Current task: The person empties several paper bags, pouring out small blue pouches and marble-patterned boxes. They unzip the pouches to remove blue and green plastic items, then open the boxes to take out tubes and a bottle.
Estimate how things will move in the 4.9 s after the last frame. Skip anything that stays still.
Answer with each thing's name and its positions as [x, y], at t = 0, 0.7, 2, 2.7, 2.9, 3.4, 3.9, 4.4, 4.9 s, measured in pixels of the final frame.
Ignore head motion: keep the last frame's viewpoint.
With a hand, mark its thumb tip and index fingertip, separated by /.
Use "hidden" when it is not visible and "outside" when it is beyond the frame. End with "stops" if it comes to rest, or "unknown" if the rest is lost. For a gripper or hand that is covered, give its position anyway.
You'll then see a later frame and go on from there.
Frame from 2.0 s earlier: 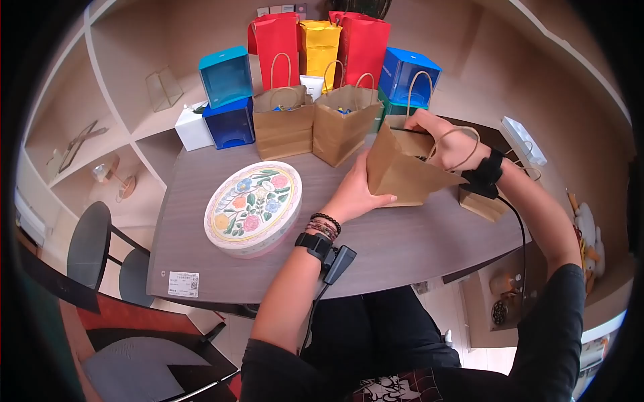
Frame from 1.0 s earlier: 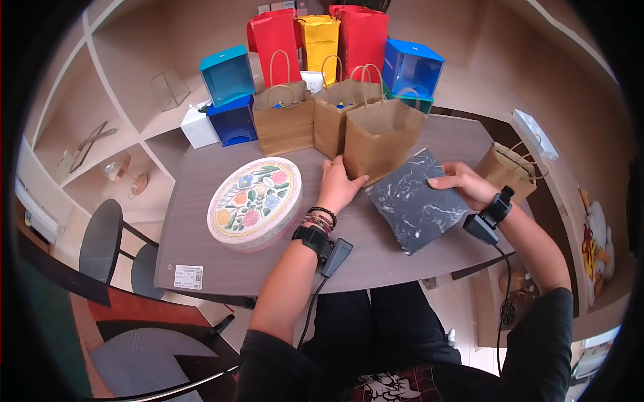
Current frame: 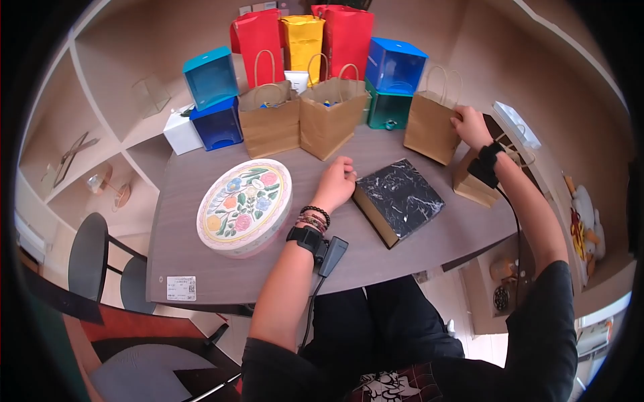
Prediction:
brown paper bag: [477, 181] [488, 174] [406, 141] [384, 125] [341, 105] [347, 107] [350, 101] [390, 69] [514, 133]
black marble-patterned box: hidden hidden hidden [476, 87] [510, 102] [421, 174] stops
left hand: [353, 173]/[350, 163] [359, 166]/[356, 168] [376, 165]/[370, 164] [347, 149]/[351, 164] [321, 138]/[333, 153] [325, 140]/[336, 154] [325, 138]/[337, 151] [330, 137]/[342, 145] [328, 141]/[339, 151]
right hand: [452, 120]/[452, 116] [515, 154]/[508, 153] [439, 135]/[430, 116] [510, 77]/[497, 68] [539, 94]/[524, 97] [446, 148]/[432, 162] [434, 118]/[440, 78] [443, 75]/[444, 68] [531, 137]/[535, 142]

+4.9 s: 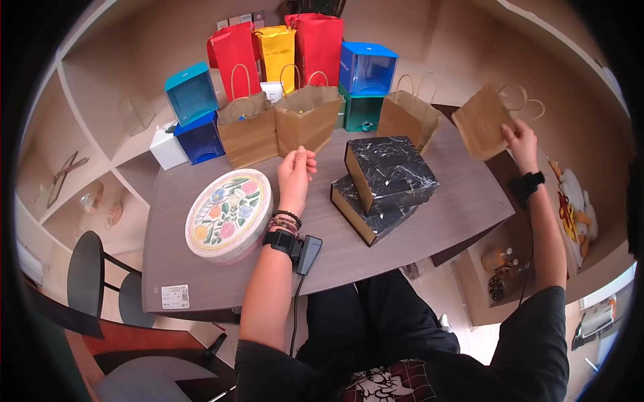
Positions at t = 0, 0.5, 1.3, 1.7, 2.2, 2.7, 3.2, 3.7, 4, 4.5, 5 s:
brown paper bag: [485, 123] [463, 152] [462, 136] stops
brown paper bag: [307, 120] [307, 120] [307, 120] [307, 120] [307, 120] [306, 122] [335, 152] [339, 154] [323, 146] [323, 143] [329, 138]
black marble-patterned box: [370, 213] [370, 213] [387, 202] [385, 185] [408, 187] [403, 185] [396, 182] [387, 179] stops
black marble-patterned box: [390, 173] [390, 173] [409, 157] [423, 172] [445, 161] stops
left hand: [301, 148]/[313, 156] [334, 167]/[332, 173] [352, 193]/[347, 191] [358, 187]/[362, 184] [295, 167]/[296, 168] [288, 166]/[282, 164] [297, 160]/[289, 161] [305, 159]/[295, 157] [309, 157]/[301, 158] [306, 157]/[300, 158] [307, 154]/[306, 161]
right hand: [503, 124]/[509, 129] [487, 142]/[493, 138] [384, 198]/[380, 177] [358, 228]/[361, 220] [382, 191]/[387, 185] [320, 134]/[314, 115] [367, 163]/[365, 161] [375, 176]/[362, 166] [362, 172]/[351, 158] [353, 170]/[348, 167] [333, 173]/[334, 146]

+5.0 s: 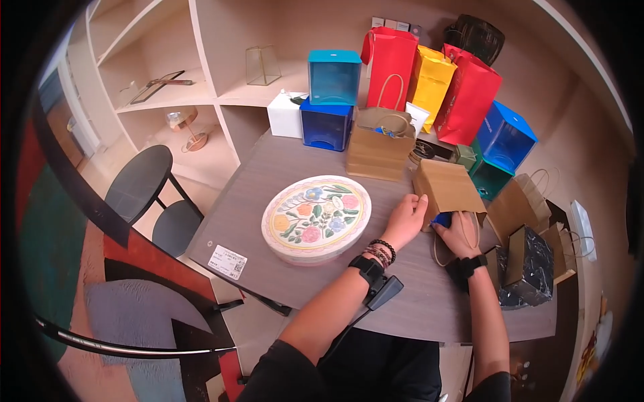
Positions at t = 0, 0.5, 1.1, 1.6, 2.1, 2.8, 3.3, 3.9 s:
brown paper bag: [449, 191] [451, 194] [453, 218] [445, 212] [437, 186] [445, 182] [463, 175] [465, 178]
small blue zip pouch: [442, 219] [445, 221] [431, 260] [450, 286] stops
left hand: [424, 197]/[417, 201] [435, 203]/[422, 199] [437, 218]/[411, 197] [427, 211]/[406, 190] [419, 192]/[402, 178] [416, 188]/[407, 180] [411, 176]/[424, 184] [416, 189]/[416, 197]
right hand: [438, 227]/[450, 201] [448, 224]/[451, 207] [451, 271]/[443, 253] [472, 301]/[460, 282] [472, 305]/[463, 282] [475, 246]/[491, 212] [492, 200]/[492, 203] [483, 174]/[501, 161]

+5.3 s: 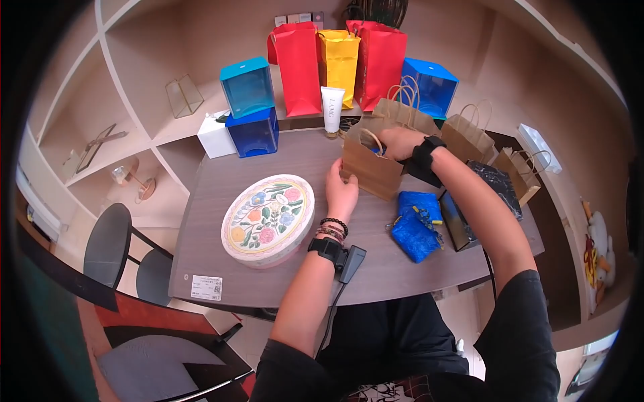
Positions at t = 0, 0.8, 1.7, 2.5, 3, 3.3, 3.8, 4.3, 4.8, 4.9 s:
brown paper bag: [373, 163] [381, 152] [348, 143] [350, 141] [328, 134] stops
small blue zip pouch: hidden [391, 137] [438, 184] [377, 220] stops
small blue zip pouch: hidden hidden [453, 173] [381, 195] [381, 195] [381, 195] [384, 197] [381, 198] [377, 190] [380, 180]
left hand: [353, 176]/[342, 160] [352, 169]/[351, 163] [329, 172]/[332, 174] [331, 172]/[333, 173] [333, 170]/[333, 171] [334, 170]/[335, 172] [330, 170]/[336, 174] [331, 172]/[338, 177] [343, 167]/[350, 176] [346, 164]/[354, 171]
right hand: [382, 163]/[378, 147] [396, 153]/[384, 132] [459, 185]/[451, 160] [376, 160]/[377, 132] [352, 140]/[349, 132] [391, 147]/[392, 125] [399, 199]/[398, 196] [402, 203]/[398, 196] [391, 193]/[383, 183] [393, 183]/[388, 178]

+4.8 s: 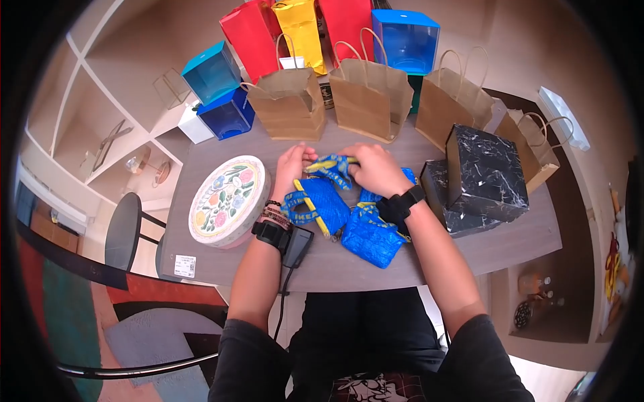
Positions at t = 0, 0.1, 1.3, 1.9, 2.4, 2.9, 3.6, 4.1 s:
small blue zip pouch: [331, 167] [332, 155] [339, 157] [338, 161] [339, 160] [343, 157] [328, 146] [339, 144]
left hand: [301, 142]/[311, 150] [301, 139]/[314, 145] [330, 153]/[326, 151] [332, 158]/[329, 154] [331, 157]/[328, 154] [328, 155]/[324, 153] [302, 140]/[300, 141] [318, 150]/[320, 143]
right hand: [350, 169]/[342, 157] [352, 157]/[347, 150] [346, 162]/[352, 148] [352, 160]/[355, 152] [346, 159]/[354, 153] [370, 139]/[371, 139] [367, 133]/[365, 150] [361, 150]/[363, 138]

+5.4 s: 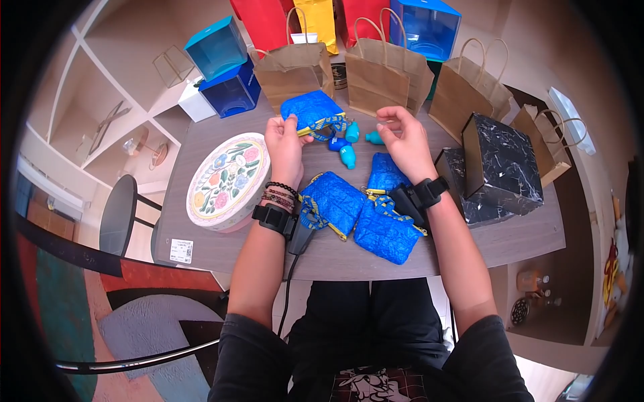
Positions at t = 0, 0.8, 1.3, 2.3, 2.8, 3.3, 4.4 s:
small blue zip pouch: [312, 113] [264, 113] [267, 122] [279, 125] [277, 122] [295, 127] [287, 125]
left hand: [291, 114]/[291, 120] [269, 113]/[271, 119] [353, 176]/[352, 168] [317, 139]/[307, 134] [310, 129]/[290, 117] [313, 138]/[295, 129] [342, 178]/[332, 176]
right hand: [380, 127]/[380, 114] [378, 129]/[375, 123] [377, 129]/[375, 124] [377, 130]/[374, 126] [377, 130]/[374, 127] [378, 130]/[376, 128] [356, 169]/[360, 165]

